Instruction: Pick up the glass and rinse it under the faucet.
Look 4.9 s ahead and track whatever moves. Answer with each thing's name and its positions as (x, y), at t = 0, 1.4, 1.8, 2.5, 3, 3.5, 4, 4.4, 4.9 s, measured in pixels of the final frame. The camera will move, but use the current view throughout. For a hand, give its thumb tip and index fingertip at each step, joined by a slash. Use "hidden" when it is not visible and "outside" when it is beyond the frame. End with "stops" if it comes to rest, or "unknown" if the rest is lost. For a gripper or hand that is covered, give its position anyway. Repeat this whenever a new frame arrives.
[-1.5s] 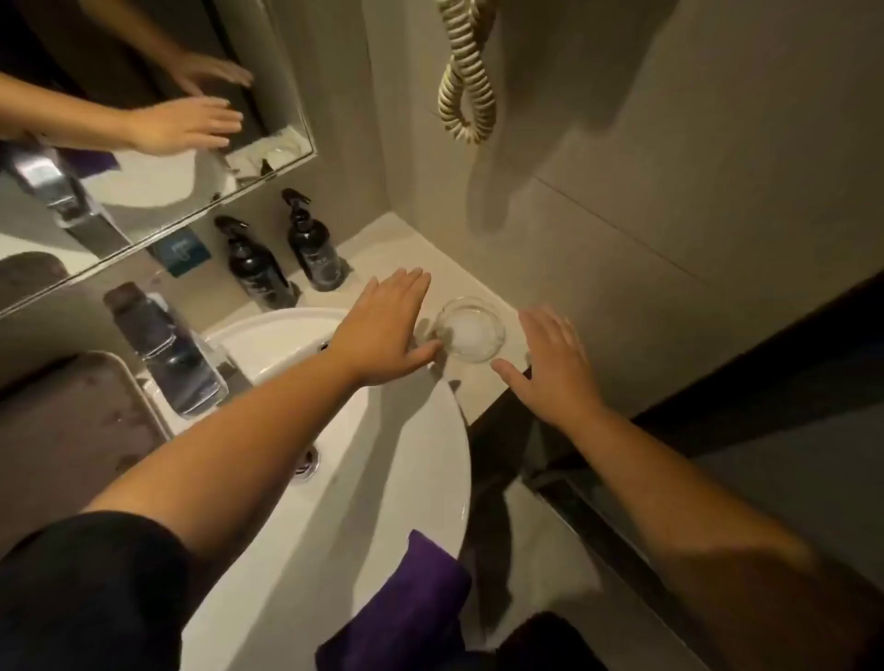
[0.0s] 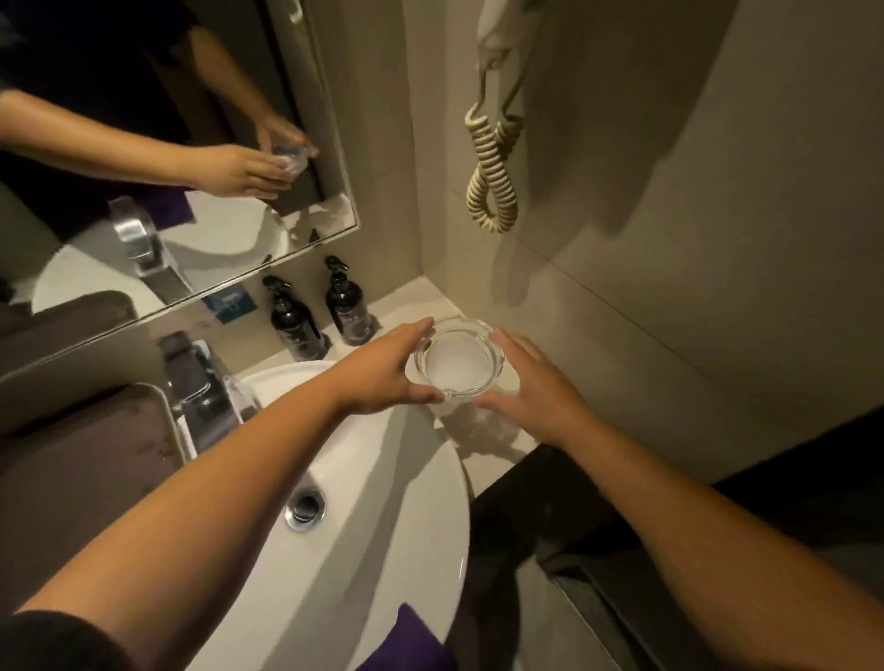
clear round glass dish: (457, 360) (281, 511) (285, 499) (279, 490) (285, 488) (293, 489) (301, 501) (297, 515) (298, 528)
left hand: (442, 397)/(430, 313) (221, 515)/(243, 498) (220, 503)/(244, 485) (226, 488)/(249, 478) (277, 560)/(272, 526) (304, 565)/(305, 533) (302, 545)/(307, 544) (246, 502)/(256, 539) (262, 502)/(260, 538)
right hand: (473, 395)/(490, 324) (182, 415)/(159, 372) (187, 365)/(151, 362) (287, 476)/(294, 498) (315, 470)/(316, 491) (318, 460)/(323, 476) (308, 470)/(281, 463) (301, 489)/(264, 488) (307, 498)/(269, 509)

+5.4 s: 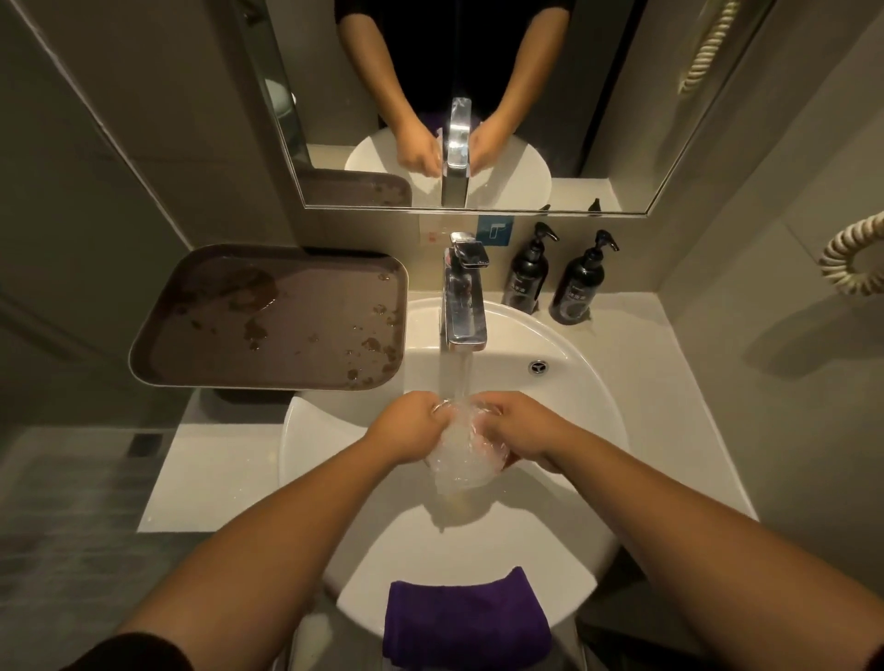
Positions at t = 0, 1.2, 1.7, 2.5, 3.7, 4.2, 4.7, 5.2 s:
clear round glass dish: (466, 444) (464, 404) (471, 402) (468, 399) (474, 409) (467, 409) (460, 396) (471, 391)
left hand: (451, 405)/(438, 428) (443, 385)/(449, 398) (446, 379)/(457, 392) (451, 365)/(469, 373) (438, 374)/(471, 399) (424, 374)/(456, 392) (445, 362)/(435, 398) (428, 361)/(462, 378)
right hand: (482, 424)/(451, 412) (488, 392)/(479, 400) (492, 387)/(480, 396) (477, 426)/(461, 400) (468, 387)/(479, 396) (477, 393)/(462, 396) (473, 355)/(448, 371) (490, 341)/(491, 353)

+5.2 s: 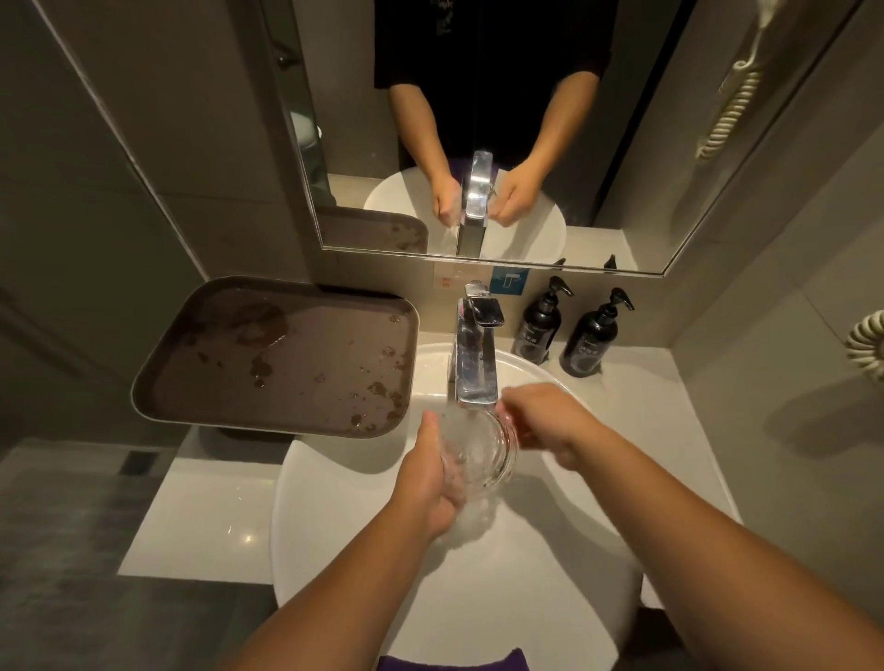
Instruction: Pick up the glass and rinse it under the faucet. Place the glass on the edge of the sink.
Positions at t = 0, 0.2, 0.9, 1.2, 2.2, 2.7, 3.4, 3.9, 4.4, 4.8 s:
clear round glass dish: (477, 447) (481, 458) (463, 464) (464, 468) (422, 523) (208, 518) (202, 516) (192, 524) stops
purple towel: (456, 664) (456, 664) (456, 664) (456, 664) (456, 664) (456, 664) (456, 664) (456, 664) (456, 664) outside
left hand: (435, 412)/(468, 430) (444, 412)/(473, 433) (427, 418)/(434, 456) (434, 412)/(439, 459) (384, 502)/(396, 509) (155, 514)/(160, 522) (148, 521)/(155, 506) (146, 524)/(139, 505) outside/(406, 594) outside
right hand: (500, 397)/(500, 410) (536, 274)/(520, 289) (492, 336)/(493, 303) (514, 429)/(496, 477) (453, 489)/(449, 499) (240, 479)/(254, 475) (242, 502)/(243, 488) (233, 477)/(251, 467) (504, 628)/(507, 590) outside

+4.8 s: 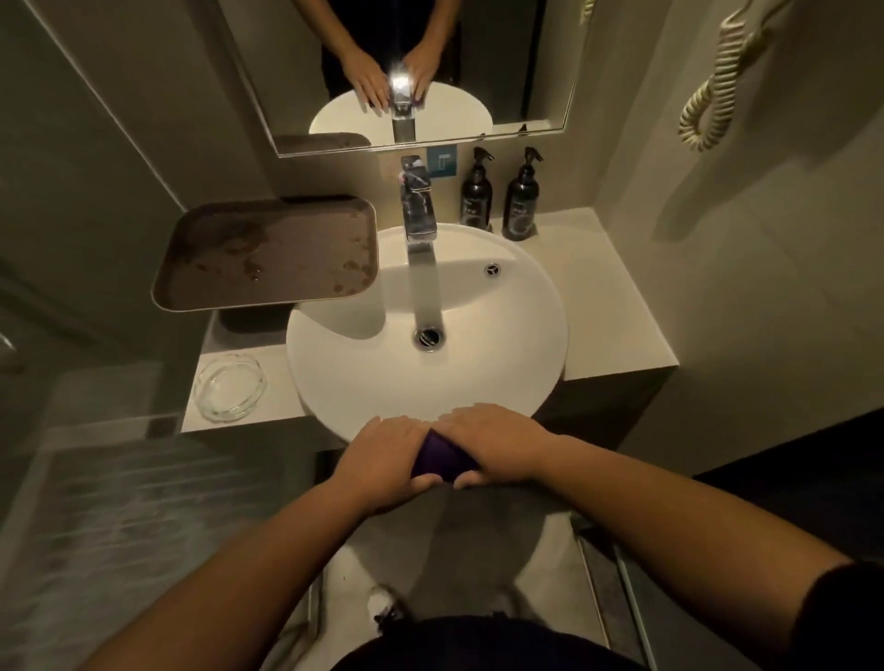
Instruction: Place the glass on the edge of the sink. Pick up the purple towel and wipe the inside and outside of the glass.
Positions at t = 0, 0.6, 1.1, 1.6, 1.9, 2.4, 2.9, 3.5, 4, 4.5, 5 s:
purple towel: (442, 455) (422, 435) (312, 407) (232, 385) (259, 394) (266, 394) (266, 397) (254, 402) stops
left hand: (443, 477)/(433, 438) (388, 429)/(390, 419) (243, 391)/(259, 386) (171, 411)/(181, 413) (196, 376)/(200, 389) (200, 392)/(200, 392) (206, 377)/(201, 388) (200, 380)/(197, 392) (191, 404)/(194, 415) (195, 406)/(193, 403) (193, 392)/(196, 388)
right hand: (449, 485)/(437, 438) (428, 424)/(422, 425) (277, 372)/(255, 380) (236, 387)/(205, 378) (265, 397)/(228, 389) (265, 402)/(231, 390) (276, 394)/(231, 391) (242, 407)/(234, 400) (238, 414)/(226, 408) (232, 413)/(231, 408) (248, 402)/(237, 399)

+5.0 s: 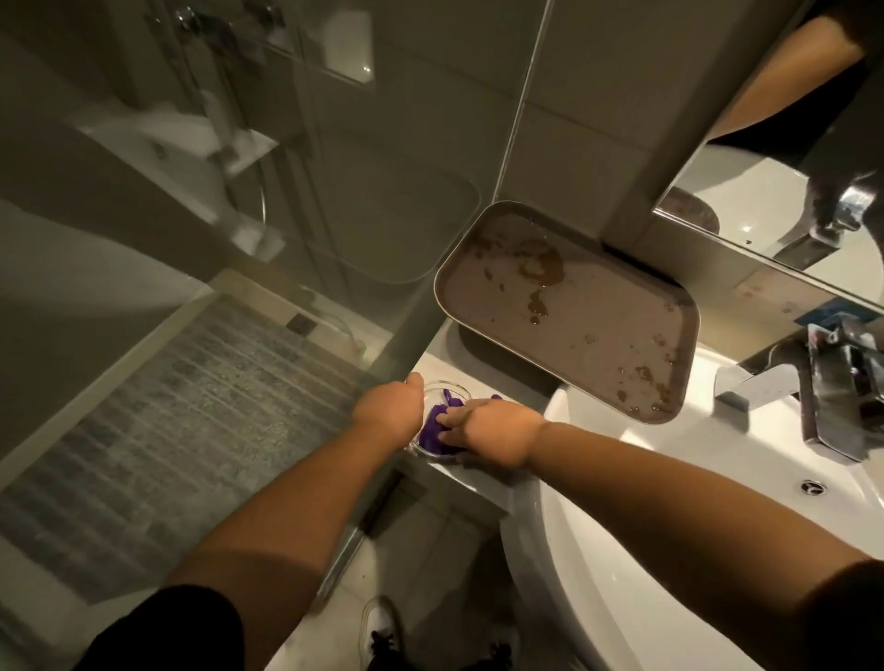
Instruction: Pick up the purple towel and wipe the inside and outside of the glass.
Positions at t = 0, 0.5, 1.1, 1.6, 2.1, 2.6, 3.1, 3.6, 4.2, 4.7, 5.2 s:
purple towel: (439, 429) (438, 428) (443, 423) (446, 417) (447, 415) (446, 415) (445, 407) (442, 413) (447, 413) (441, 419) (559, 422)
left hand: (404, 394)/(404, 386) (405, 408)/(399, 403) (405, 398)/(400, 395) (422, 382)/(409, 385) (405, 401)/(398, 397) (407, 387)/(407, 382) (406, 410)/(398, 403) (400, 394)/(399, 386) (405, 399)/(402, 389) (407, 393)/(403, 392) (404, 400)/(418, 394)
right hand: (455, 452)/(440, 433) (447, 457)/(431, 437) (441, 451)/(435, 441) (476, 443)/(448, 427) (446, 448)/(437, 436) (472, 437)/(453, 425) (440, 442)/(433, 431) (460, 437)/(445, 422) (453, 443)/(439, 431) (453, 448)/(430, 421) (557, 383)/(546, 375)

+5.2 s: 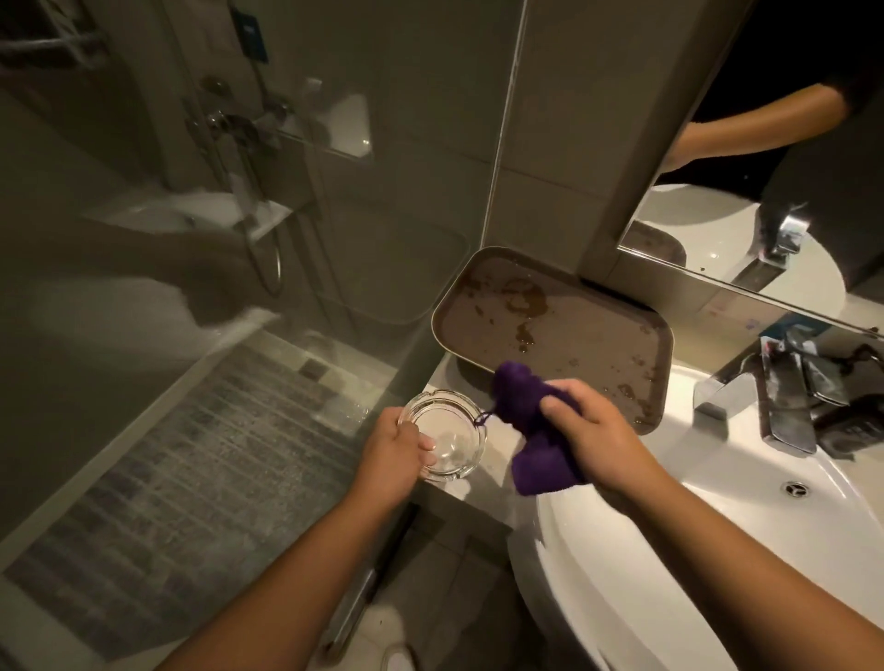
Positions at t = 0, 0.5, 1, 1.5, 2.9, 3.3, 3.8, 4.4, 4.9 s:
clear round glass dish: (445, 434) (513, 419) (562, 402) (584, 383) (630, 423) (620, 355) (645, 406) (609, 347) (625, 385)
purple towel: (540, 432) (557, 394) (604, 398) (621, 373) (658, 368) (674, 341) (678, 360) (663, 327) (658, 334)
left hand: (408, 425)/(420, 419) (468, 361)/(487, 389) (513, 371)/(536, 388) (538, 326)/(551, 367) (602, 331)/(602, 380) (556, 315)/(587, 346) (614, 309)/(616, 366) (548, 314)/(591, 337) (592, 304)/(596, 353)
right hand: (537, 399)/(525, 392) (560, 362)/(540, 328) (620, 380)/(625, 331) (650, 345)/(651, 298) (664, 336)/(639, 297) (704, 328)/(725, 278) (680, 325)/(659, 287) (692, 315)/(710, 266) (665, 305)/(656, 269)

